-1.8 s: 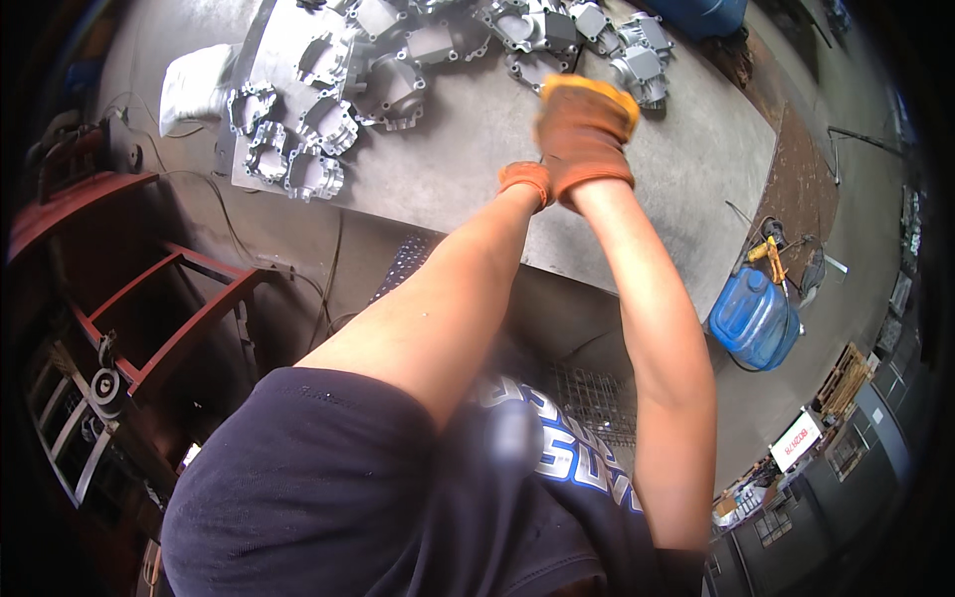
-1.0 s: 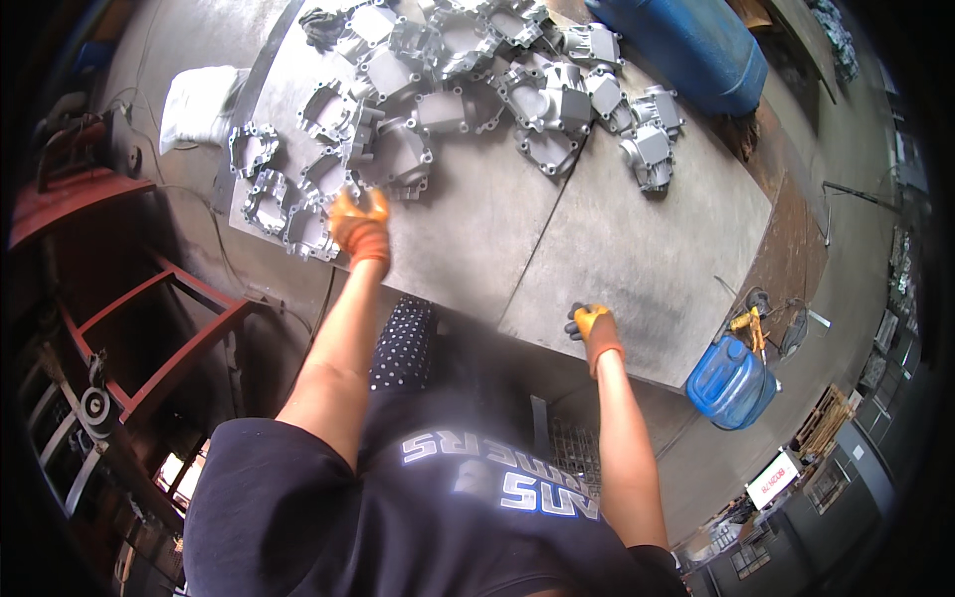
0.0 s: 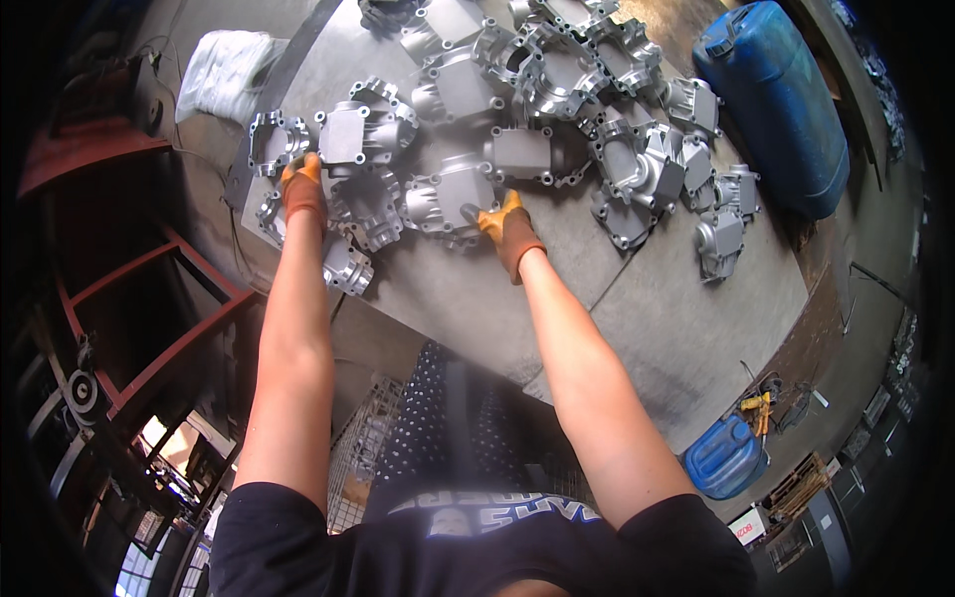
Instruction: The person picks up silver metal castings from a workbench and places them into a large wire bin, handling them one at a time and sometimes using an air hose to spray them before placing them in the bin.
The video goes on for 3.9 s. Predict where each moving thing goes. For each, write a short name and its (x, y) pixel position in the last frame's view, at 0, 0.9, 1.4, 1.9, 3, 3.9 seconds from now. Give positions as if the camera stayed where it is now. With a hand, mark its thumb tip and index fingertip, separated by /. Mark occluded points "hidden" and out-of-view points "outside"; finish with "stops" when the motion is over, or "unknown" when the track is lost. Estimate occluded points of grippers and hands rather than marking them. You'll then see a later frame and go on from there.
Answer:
silver metal casting: (452, 200) (528, 374) (565, 536) (479, 549) hidden hidden
silver metal casting: (363, 128) hidden hidden hidden (468, 93) (468, 93)
silver metal casting: (642, 161) (642, 161) (642, 161) (642, 161) (642, 161) (654, 246)
left hand: (315, 156)/(308, 158) (492, 372)/(508, 339) (577, 514)/(604, 509) (532, 476)/(539, 463) (564, 248)/(541, 220) (585, 250)/(588, 249)
right hand: (465, 208)/(492, 196) (544, 391)/(548, 373) (547, 549)/(562, 528) (475, 552)/(479, 543) (531, 496)/(532, 495) (576, 462)/(579, 452)

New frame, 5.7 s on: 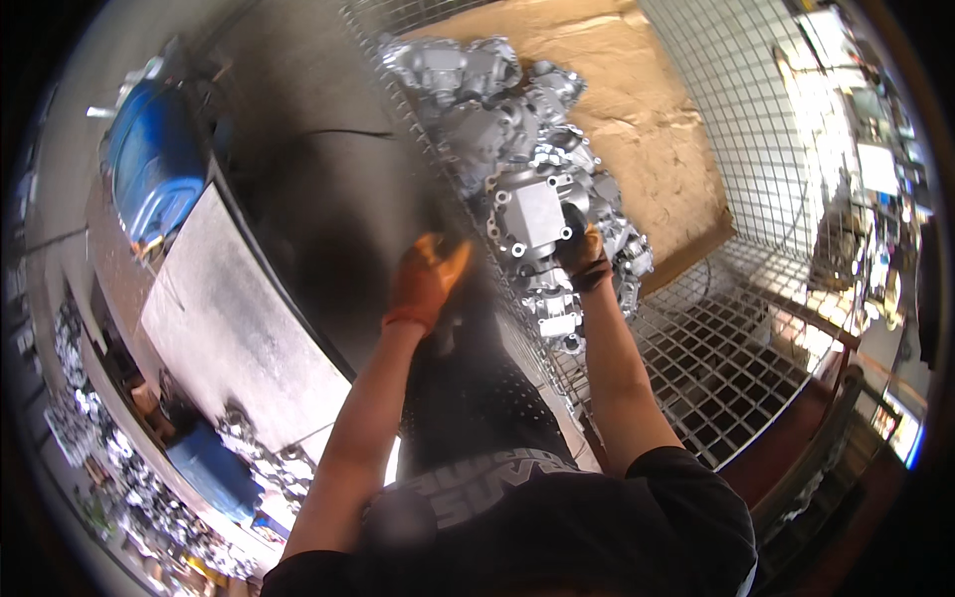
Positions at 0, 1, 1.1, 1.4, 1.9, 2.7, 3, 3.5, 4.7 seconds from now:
silver metal casting: (300, 459) (300, 459) (300, 459) (300, 459) (290, 455) (293, 478) (309, 504) (269, 442) (558, 211)
left hand: (446, 260)/(449, 241) (350, 463)/(350, 477) (342, 462)/(341, 478) (296, 448)/(302, 472) (282, 446)/(296, 466) (289, 484)/(292, 479) (304, 523)/(306, 503) (248, 480)/(253, 454) (549, 177)/(538, 158)
right hand: (553, 225)/(554, 204) (416, 273)/(422, 260) (409, 295)/(415, 280) (413, 391)/(407, 384) (401, 380)/(404, 376) (361, 399)/(361, 388) (308, 392)/(314, 408) (294, 375)/(281, 373) (543, 251)/(572, 200)

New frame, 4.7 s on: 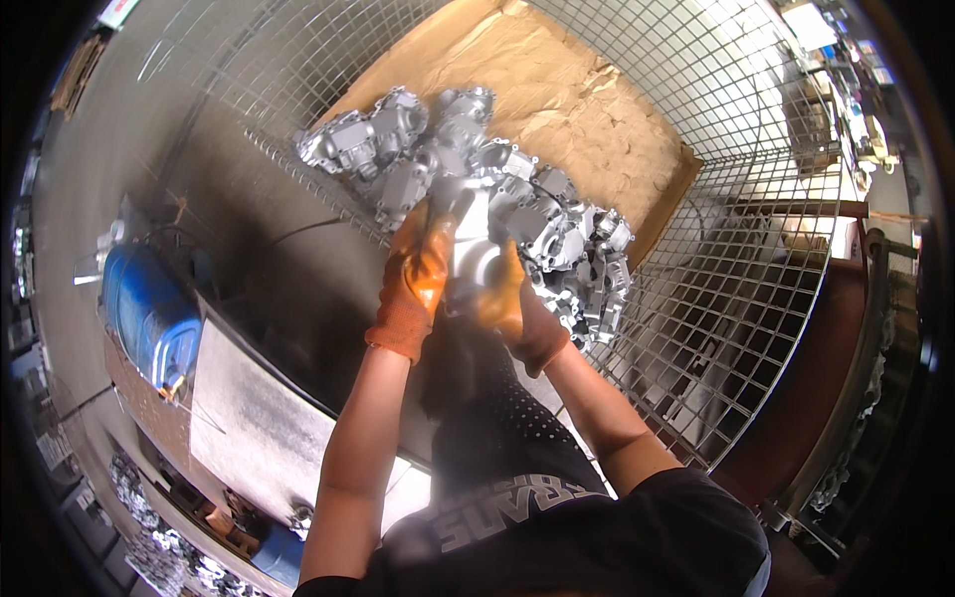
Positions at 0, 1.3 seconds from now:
silver metal casting: (470, 246) (521, 143)
left hand: (441, 223)/(433, 206) (438, 243)/(424, 222)
right hand: (463, 292)/(482, 228) (537, 154)/(535, 146)

